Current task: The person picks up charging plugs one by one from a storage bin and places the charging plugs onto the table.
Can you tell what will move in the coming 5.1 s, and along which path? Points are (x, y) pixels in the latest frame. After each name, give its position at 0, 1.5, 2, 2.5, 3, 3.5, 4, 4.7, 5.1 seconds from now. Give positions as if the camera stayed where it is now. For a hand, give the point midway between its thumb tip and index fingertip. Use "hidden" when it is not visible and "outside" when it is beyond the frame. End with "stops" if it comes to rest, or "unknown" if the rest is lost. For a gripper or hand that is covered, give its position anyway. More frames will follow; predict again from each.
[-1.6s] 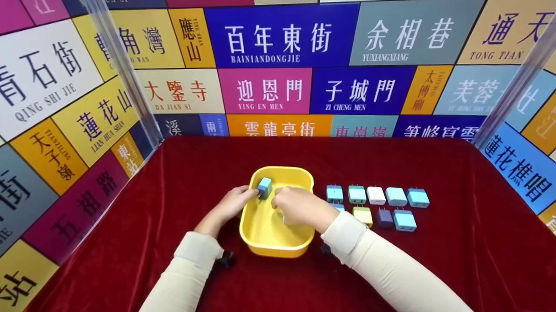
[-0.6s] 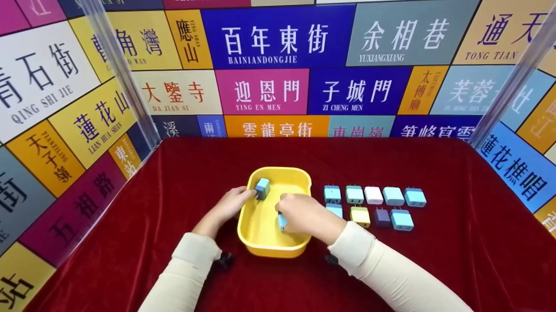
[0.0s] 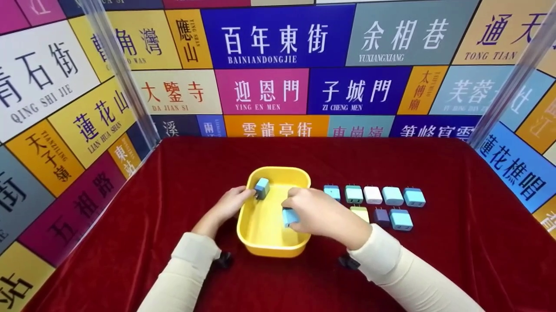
light blue charging plug: (290, 217) (349, 215) (372, 214) (392, 208) (415, 204) (425, 209) (429, 213) (420, 220) (420, 220)
right hand: (293, 215) (347, 209) (369, 210) (390, 203) (412, 200) (424, 203) (428, 208) (423, 216) (423, 217)

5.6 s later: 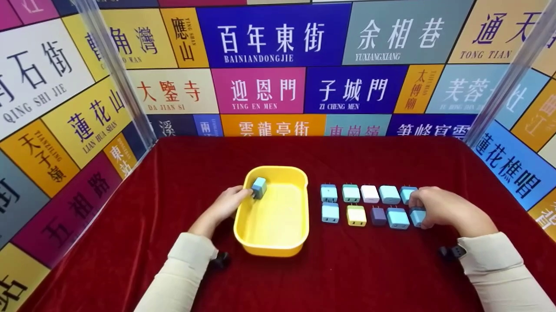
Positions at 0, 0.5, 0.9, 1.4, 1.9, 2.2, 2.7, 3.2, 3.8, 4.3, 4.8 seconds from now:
right hand: (421, 213) (420, 213) (420, 213) (422, 206) (415, 183) (401, 183) (376, 192) (351, 195) (310, 192) (287, 185) (269, 195)

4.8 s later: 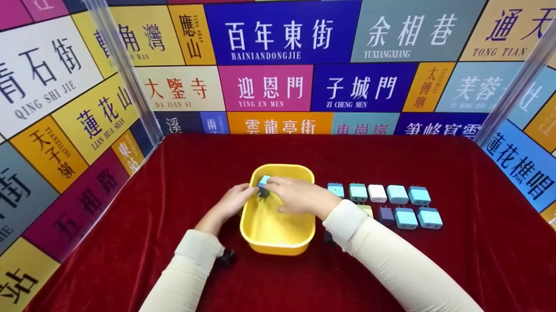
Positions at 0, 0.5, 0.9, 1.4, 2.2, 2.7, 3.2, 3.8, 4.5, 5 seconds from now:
light blue charging plug: (264, 185) (262, 192) (268, 193) (276, 196) (276, 207) (280, 207) (282, 210) (282, 212) (282, 225) (288, 217)
right hand: (275, 193) (269, 191) (274, 186) (282, 187) (285, 197) (291, 197) (285, 203) (287, 208) (289, 222) (291, 215)

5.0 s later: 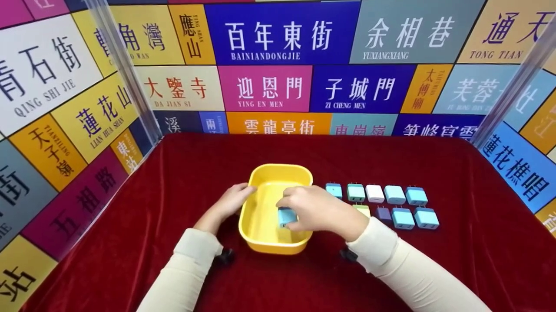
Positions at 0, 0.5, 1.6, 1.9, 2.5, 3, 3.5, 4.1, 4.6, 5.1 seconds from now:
light blue charging plug: (287, 217) (298, 219) (332, 219) (333, 225) (335, 232) (335, 235) stops
right hand: (289, 215) (298, 216) (331, 215) (333, 221) (335, 229) (336, 233) (335, 235) (335, 235) (336, 235) (342, 195)

